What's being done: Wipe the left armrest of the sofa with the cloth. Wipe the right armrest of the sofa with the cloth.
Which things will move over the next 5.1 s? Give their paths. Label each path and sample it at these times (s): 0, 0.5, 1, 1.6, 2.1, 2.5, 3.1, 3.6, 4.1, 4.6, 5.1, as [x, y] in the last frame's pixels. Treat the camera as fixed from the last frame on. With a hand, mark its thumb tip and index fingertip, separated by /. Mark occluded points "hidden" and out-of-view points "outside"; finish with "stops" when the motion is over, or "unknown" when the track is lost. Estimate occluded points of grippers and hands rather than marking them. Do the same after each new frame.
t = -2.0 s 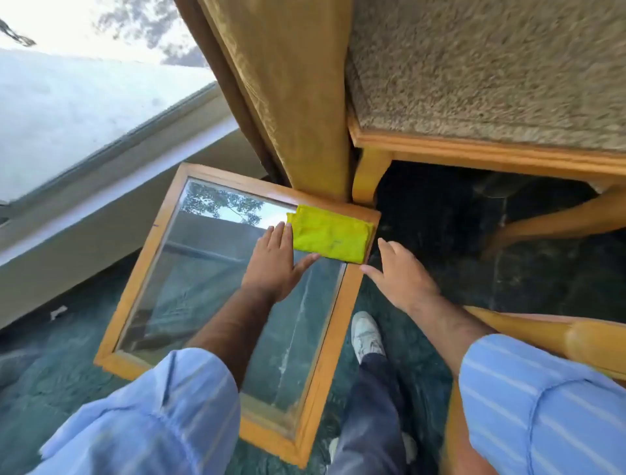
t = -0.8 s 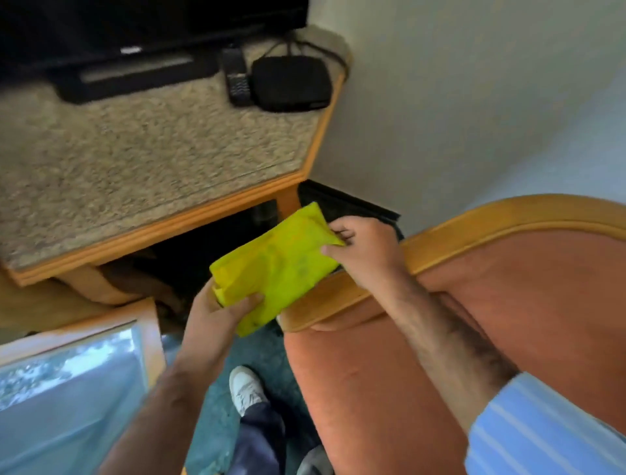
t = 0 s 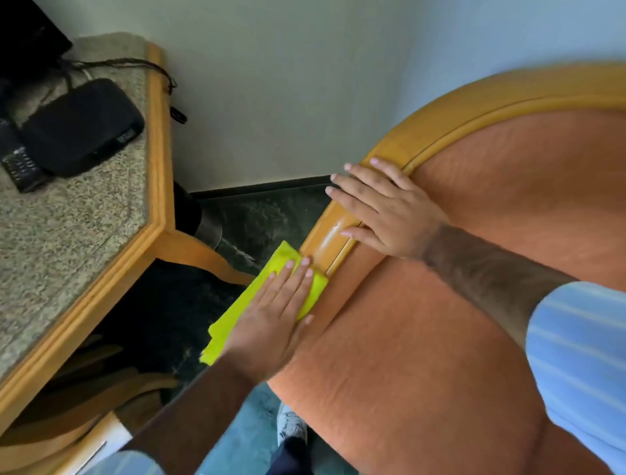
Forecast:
folded yellow cloth: [262, 305] [240, 327] [281, 288] [291, 276] [252, 326] [266, 305] [289, 270] [261, 321] [263, 325] [535, 451] outside
left hand: [306, 315]/[304, 272] [302, 324]/[285, 278] [287, 326]/[299, 291] [303, 316]/[308, 283] [272, 353]/[277, 318] [274, 351]/[279, 315] [295, 317]/[297, 284] [256, 312]/[236, 272] [268, 324]/[252, 319] [515, 450]/[513, 407] outside
right hand: [342, 223]/[335, 177] [341, 220]/[337, 178] [341, 219]/[338, 178] [339, 222]/[336, 178] [339, 221]/[336, 177] [340, 222]/[336, 177] [339, 222]/[335, 179] [330, 231]/[344, 210] [300, 302]/[315, 314] [575, 411]/[621, 415] outside

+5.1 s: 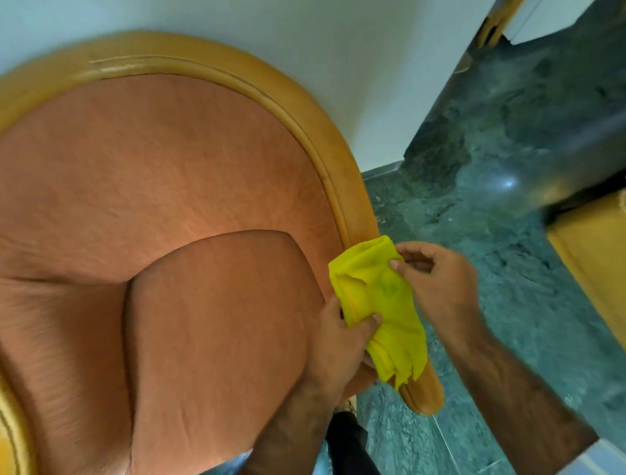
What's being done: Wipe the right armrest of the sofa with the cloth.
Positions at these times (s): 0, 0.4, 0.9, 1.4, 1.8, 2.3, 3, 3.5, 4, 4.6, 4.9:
folded yellow cloth: [379, 308] [381, 316] [380, 287] [391, 325] [372, 297] [374, 278] [362, 280] [373, 283] [371, 288] [377, 311] [372, 291]
left hand: [374, 318]/[364, 292] [375, 278]/[335, 254] [367, 201]/[361, 161] [367, 211]/[365, 159] stops
right hand: [390, 264]/[393, 250] [384, 294]/[398, 270] [349, 308]/[377, 267] [350, 338]/[379, 294] [359, 336]/[378, 296] [353, 293]/[380, 258] [348, 321]/[369, 281] [359, 304]/[382, 267] [349, 311]/[374, 273] [359, 325]/[380, 286] [362, 324]/[381, 283]

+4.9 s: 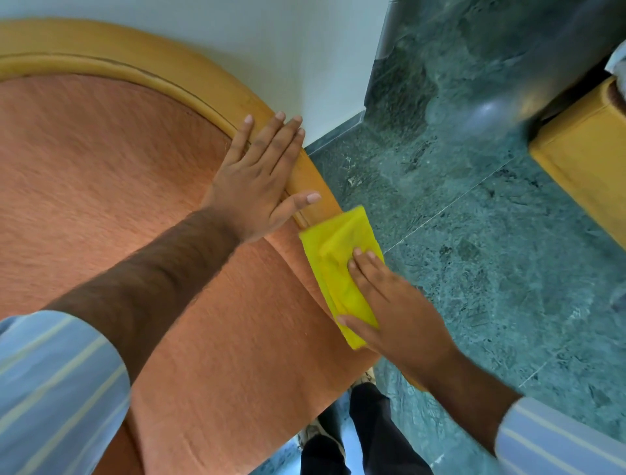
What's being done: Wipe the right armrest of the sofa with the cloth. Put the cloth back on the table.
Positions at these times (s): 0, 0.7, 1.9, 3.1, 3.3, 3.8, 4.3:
folded yellow cloth: [347, 275] [361, 303] [350, 263] outside outside outside outside
left hand: [315, 191]/[296, 126] [315, 190]/[297, 127] [330, 228]/[287, 223] outside outside outside outside
right hand: [343, 316]/[356, 263] [367, 342]/[373, 294] [374, 278]/[391, 285] outside outside outside outside

